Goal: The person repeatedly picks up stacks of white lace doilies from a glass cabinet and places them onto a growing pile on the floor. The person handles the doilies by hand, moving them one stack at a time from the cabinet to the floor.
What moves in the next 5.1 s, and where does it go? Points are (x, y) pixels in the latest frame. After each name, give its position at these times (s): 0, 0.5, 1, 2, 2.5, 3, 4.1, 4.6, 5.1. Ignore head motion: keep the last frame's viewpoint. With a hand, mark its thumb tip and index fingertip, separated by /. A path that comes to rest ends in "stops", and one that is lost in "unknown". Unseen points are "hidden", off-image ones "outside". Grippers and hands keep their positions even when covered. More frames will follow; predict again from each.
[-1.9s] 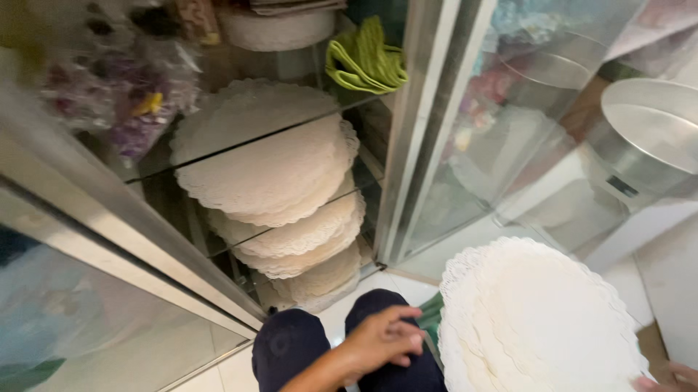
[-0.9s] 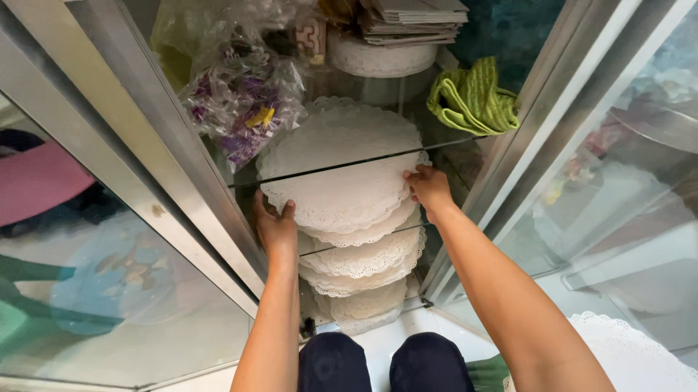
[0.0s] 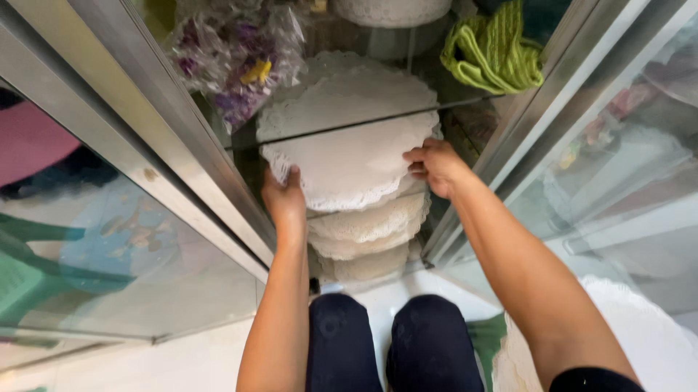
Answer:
stack of white lace doilies: (349, 139) (351, 120) (353, 126) (353, 136) (362, 146) (392, 199) outside outside outside
left hand: (292, 167)/(278, 159) (299, 126)/(275, 119) (300, 140)/(282, 133) (317, 162)/(296, 154) (310, 201)/(319, 204) (336, 212)/(321, 203) outside/(506, 347) outside (579, 296)/(560, 280)
right hand: (404, 156)/(415, 149) (427, 125)/(429, 132) (422, 118)/(422, 130) (401, 140)/(405, 143) (407, 156)/(408, 139) (455, 206)/(452, 190) outside outside outside

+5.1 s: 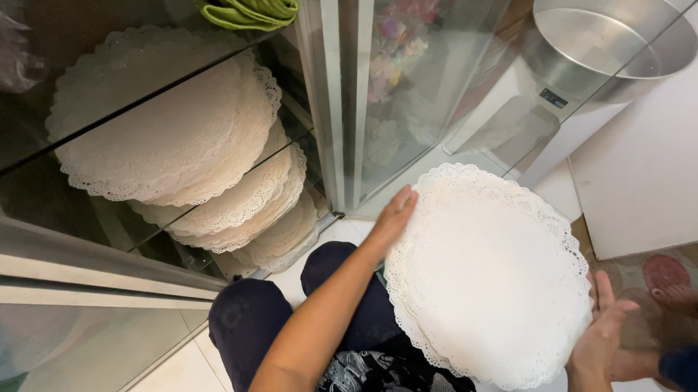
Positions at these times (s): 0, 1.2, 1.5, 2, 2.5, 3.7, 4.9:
stack of white lace doilies: (489, 278) (482, 261) stops
stack of white lace doilies: (158, 118) (158, 118) (158, 118) (158, 118) (158, 118) (158, 118) (160, 136)
left hand: (416, 192)/(409, 185) (339, 204)/(327, 178) (334, 211)/(325, 188) (487, 260)/(486, 215) (476, 255)/(467, 219) (145, 199)/(85, 199) (105, 186)/(107, 212)
right hand: (638, 309)/(599, 274) (543, 206)/(549, 177) (506, 186)/(511, 151) (542, 245)/(562, 218) (508, 255)/(531, 231) (287, 135)/(282, 124) (220, 122)/(233, 119)

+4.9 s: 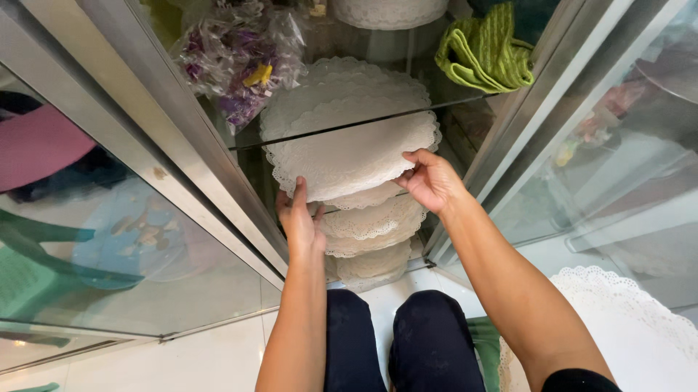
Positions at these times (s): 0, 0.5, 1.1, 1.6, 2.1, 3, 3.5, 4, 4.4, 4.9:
stack of white lace doilies: (349, 147) (358, 160) (356, 175) (356, 177) (352, 170) (352, 148) (352, 140) (361, 137) (362, 135) (363, 128)
left hand: (300, 173)/(280, 190) (322, 207)/(307, 203) (311, 189)/(273, 185) (323, 208)/(290, 200) (285, 190)/(281, 197) (317, 165)/(291, 156) (328, 202)/(331, 196) (332, 176)/(319, 180) (326, 176)/(298, 196) (344, 146)/(303, 162)
right hand: (401, 151)/(412, 152) (413, 156)/(406, 161) (424, 151)/(428, 142) (411, 114)/(411, 108) (413, 122)/(422, 120) (390, 125)/(415, 119) (413, 118)/(421, 117) (413, 132)/(435, 130) (425, 132)/(444, 121) (414, 155)/(389, 175)

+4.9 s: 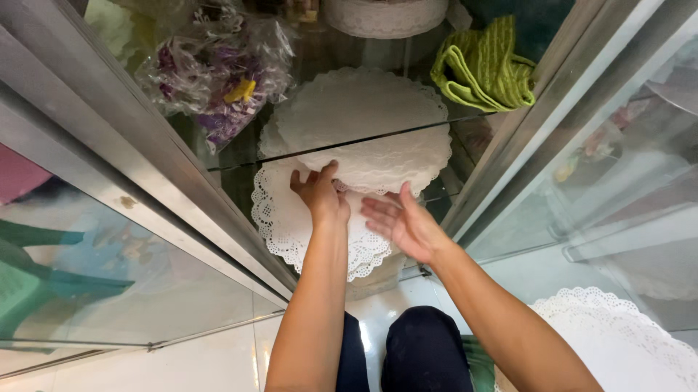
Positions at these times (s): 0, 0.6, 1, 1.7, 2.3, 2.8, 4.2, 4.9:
stack of white lace doilies: (358, 136) (355, 147) (354, 145) (425, 249) outside outside (626, 361) (626, 361)
white doily with perforated lace edge: (316, 218) (316, 218) (316, 218) (316, 218) (316, 218) (316, 218) (316, 218) (353, 233)
left hand: (335, 161)/(293, 175) (336, 198)/(292, 193) (382, 240)/(367, 207) (364, 239)/(353, 216) (538, 333)/(516, 286) (573, 348)/(542, 303) (459, 268)/(459, 237) (343, 220)/(354, 189)
right hand: (407, 176)/(382, 192) (403, 174)/(405, 163) (405, 180)/(406, 168) (497, 268)/(487, 241) outside outside outside (385, 232)/(397, 230)

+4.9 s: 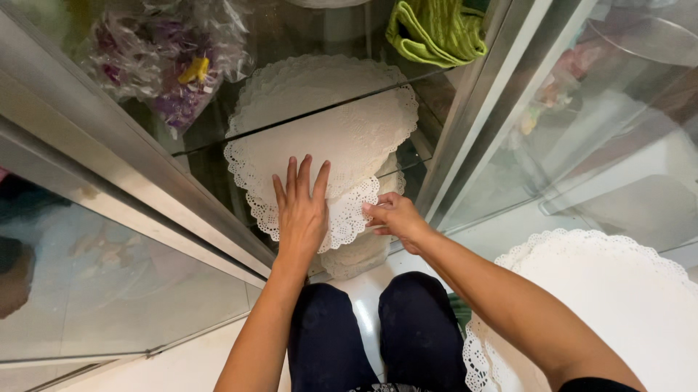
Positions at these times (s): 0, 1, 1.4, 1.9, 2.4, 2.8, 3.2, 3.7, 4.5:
thin stack of white lace doilies: (318, 133) (307, 118) (307, 124) (307, 130) (318, 143) (315, 143) (325, 141) (317, 143) (312, 145)
white doily with perforated lace edge: (333, 209) (337, 184) (343, 158) (351, 165) (354, 191) (349, 185) (352, 194) (353, 190) (358, 191)
left hand: (319, 196)/(326, 162) (288, 137)/(293, 134) (302, 155)/(307, 148) (302, 159)/(307, 155) (316, 193)/(316, 184) (291, 185)/(297, 185) (315, 184)/(310, 180) (311, 152)/(309, 149) (344, 152)/(341, 152)
right hand: (363, 204)/(375, 202) (369, 163)/(374, 151) (381, 145)/(387, 136) (402, 123)/(410, 120) (408, 101)/(419, 98) (410, 104)/(408, 109) (413, 114)/(393, 118) (390, 148)/(385, 141) (382, 147)/(376, 146)

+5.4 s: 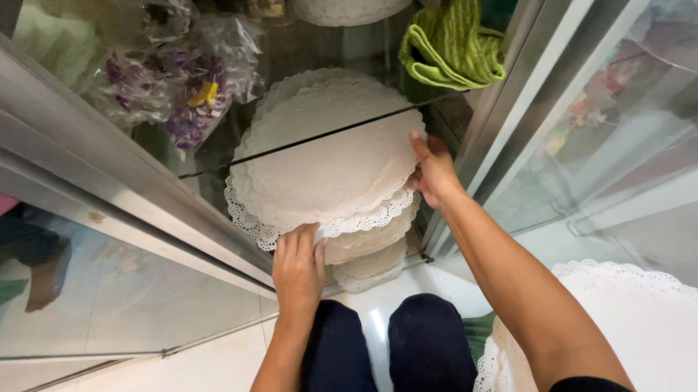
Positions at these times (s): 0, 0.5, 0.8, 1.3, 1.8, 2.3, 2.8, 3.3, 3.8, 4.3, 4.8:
thin stack of white lace doilies: (325, 161) (325, 161) (328, 158) (327, 155) (315, 122) (323, 145) (330, 154) (331, 144) (327, 144) (333, 149) (334, 147)
left hand: (324, 240)/(318, 226) (300, 255)/(289, 251) (296, 242)/(286, 233) (300, 232)/(290, 218) (305, 219)/(283, 201) (293, 190)/(304, 182) (275, 193)/(239, 200) (251, 182)/(243, 177) (282, 176)/(248, 173) (286, 190)/(249, 186) (305, 178)/(254, 175)
right hand: (418, 134)/(420, 140) (334, 236)/(322, 176) (335, 229)/(314, 192) (342, 206)/(320, 180) (374, 136)/(355, 112) (349, 170)/(327, 157) (335, 230)/(326, 181) (418, 131)/(415, 123) (401, 143)/(402, 120) (415, 144)/(432, 132) (413, 149)/(423, 134)

